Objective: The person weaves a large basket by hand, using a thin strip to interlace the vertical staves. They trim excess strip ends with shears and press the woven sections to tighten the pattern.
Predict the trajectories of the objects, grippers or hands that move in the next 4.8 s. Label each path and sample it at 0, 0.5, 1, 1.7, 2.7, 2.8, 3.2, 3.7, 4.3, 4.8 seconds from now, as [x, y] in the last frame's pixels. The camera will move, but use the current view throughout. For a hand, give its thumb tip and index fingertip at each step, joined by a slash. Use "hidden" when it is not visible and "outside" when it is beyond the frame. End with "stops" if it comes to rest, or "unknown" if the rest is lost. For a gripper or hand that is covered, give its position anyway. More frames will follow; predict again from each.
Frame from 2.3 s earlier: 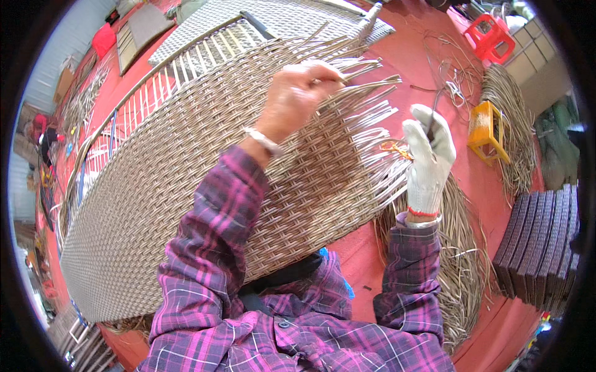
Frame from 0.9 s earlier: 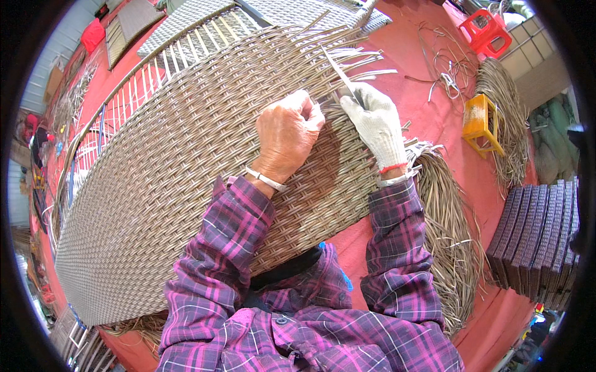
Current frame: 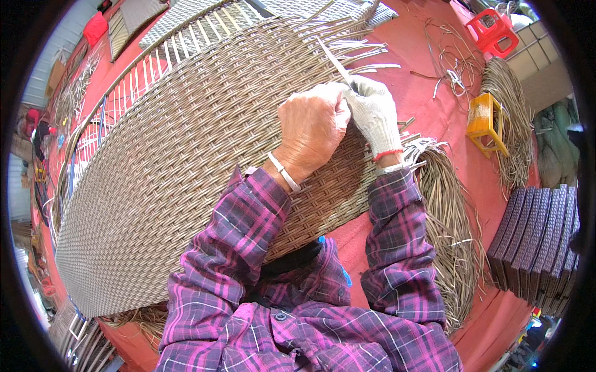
thin metal weaving tool: [339, 67] [369, 59] [431, 64] [407, 208] hidden hidden hidden hidden hidden hidden
left hand: [340, 100]/[331, 105] [338, 88]/[329, 85] [300, 142]/[299, 114] [325, 181]/[327, 133] [187, 270]/[168, 249] [182, 268]/[165, 245] [183, 247]/[175, 218] [233, 239]/[230, 227] [238, 231]/[233, 231] [238, 231]/[236, 227]
right hand: [335, 85]/[338, 87] [348, 80]/[345, 79] [405, 77]/[401, 77] [402, 217]/[412, 207] [327, 221]/[375, 187] [329, 218]/[375, 188] [320, 181]/[345, 153] [265, 221]/[249, 220] [258, 221]/[245, 214] [274, 212]/[258, 209]

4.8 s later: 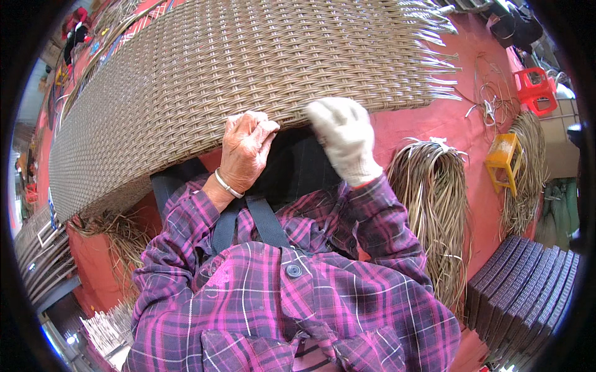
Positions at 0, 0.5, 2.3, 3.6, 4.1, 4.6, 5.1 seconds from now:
left hand: [274, 135]/[278, 125] [327, 123]/[336, 110] [363, 122]/[372, 112] [221, 147]/[221, 136] [174, 164]/[167, 151] [173, 160]/[170, 154] [168, 170]/[167, 160]
right hand: [319, 126]/[310, 112] [356, 116]/[353, 104] [395, 110]/[391, 97] [237, 137]/[234, 134] [211, 143]/[199, 137] [197, 153]/[191, 149] [195, 156]/[181, 148]

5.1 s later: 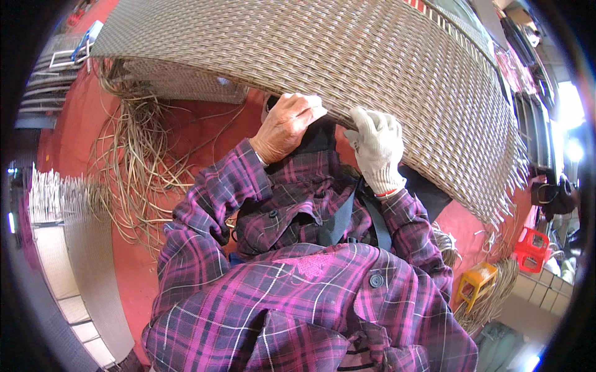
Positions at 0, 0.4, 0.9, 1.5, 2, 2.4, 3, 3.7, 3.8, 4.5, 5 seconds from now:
left hand: [309, 117]/[321, 109] [262, 96]/[270, 84] [274, 96]/[275, 89] [237, 96]/[241, 79] [220, 84]/[225, 73] [219, 85]/[226, 75] [253, 98]/[257, 77] [293, 111]/[303, 92] [314, 124]/[327, 99] [375, 156]/[405, 141] [413, 186]/[420, 187]
right hand: [348, 131]/[350, 116] [310, 109]/[307, 100] [303, 106]/[304, 101] [293, 103]/[288, 87] [251, 88]/[246, 79] [245, 87]/[244, 83] [320, 118]/[322, 89] [352, 131]/[359, 114] [380, 148]/[401, 122] [425, 170]/[440, 154] [435, 182]/[450, 172]

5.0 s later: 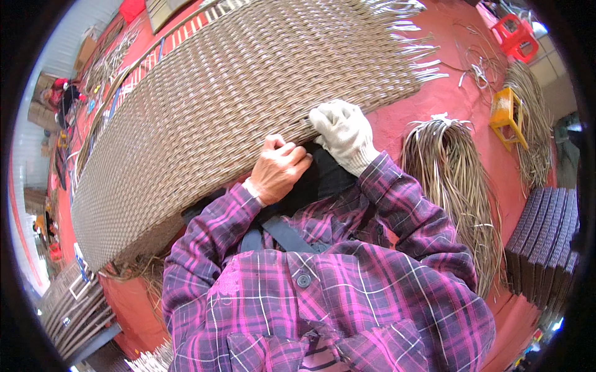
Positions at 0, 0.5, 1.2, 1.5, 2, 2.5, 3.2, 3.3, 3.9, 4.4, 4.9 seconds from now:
large brown woven wicker basket panel: [219, 107] [219, 107] [219, 107] [219, 107] [219, 107] [219, 107] [219, 107] [205, 100] [189, 125] [191, 138] [191, 138]
left hand: [300, 166]/[307, 158] [331, 128]/[345, 107] [268, 162]/[243, 115] [276, 162]/[268, 119] [268, 160]/[263, 116] [187, 201]/[166, 172] [175, 212]/[166, 208] [160, 212]/[163, 204] [193, 211]/[193, 201] [218, 230]/[207, 217] [206, 208]/[203, 195]
right hand: [318, 136]/[312, 117] [367, 110]/[367, 91] [313, 83]/[310, 77] [325, 89]/[330, 87] [387, 92]/[381, 75] [231, 167]/[204, 139] [249, 137]/[220, 133] [254, 132]/[221, 129] [318, 97]/[283, 83] [240, 186]/[215, 180] [222, 187]/[214, 186]

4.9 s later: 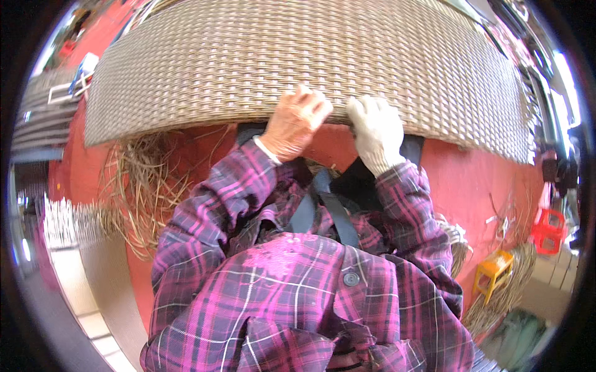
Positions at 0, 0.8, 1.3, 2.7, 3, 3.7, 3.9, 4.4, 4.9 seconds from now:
left hand: [314, 118]/[326, 105] [275, 133]/[281, 120] [259, 122]/[259, 112] [214, 119]/[211, 112] [215, 123]/[216, 114] [177, 124]/[175, 117] [181, 122]/[180, 117] [178, 123]/[179, 114] [218, 105]/[222, 92]
right hand: [355, 118]/[351, 110] [321, 130]/[306, 114] [281, 116]/[270, 106] [242, 115]/[235, 109] [244, 118]/[239, 114] [198, 114]/[193, 111] [202, 111]/[198, 110] [219, 115]/[203, 105] [251, 119]/[242, 94]

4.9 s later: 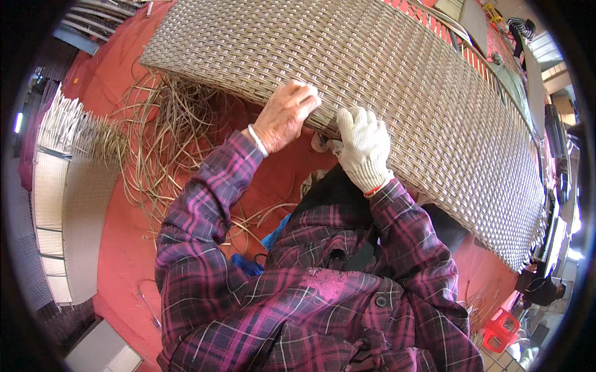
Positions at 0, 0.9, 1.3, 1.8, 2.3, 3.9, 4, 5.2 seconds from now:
left hand: [308, 113]/[318, 103] [315, 138]/[324, 126] [363, 159]/[384, 153] [349, 150]/[366, 140] [340, 162]/[358, 146] [256, 133]/[263, 119] [251, 134]/[258, 121] [204, 109]/[209, 98]
right hand: [330, 144]/[338, 118] [357, 175]/[358, 165] [398, 179]/[407, 165] [373, 159]/[382, 143] [401, 161]/[399, 137] [284, 128]/[277, 102] [285, 131]/[276, 101] [237, 110]/[226, 91]

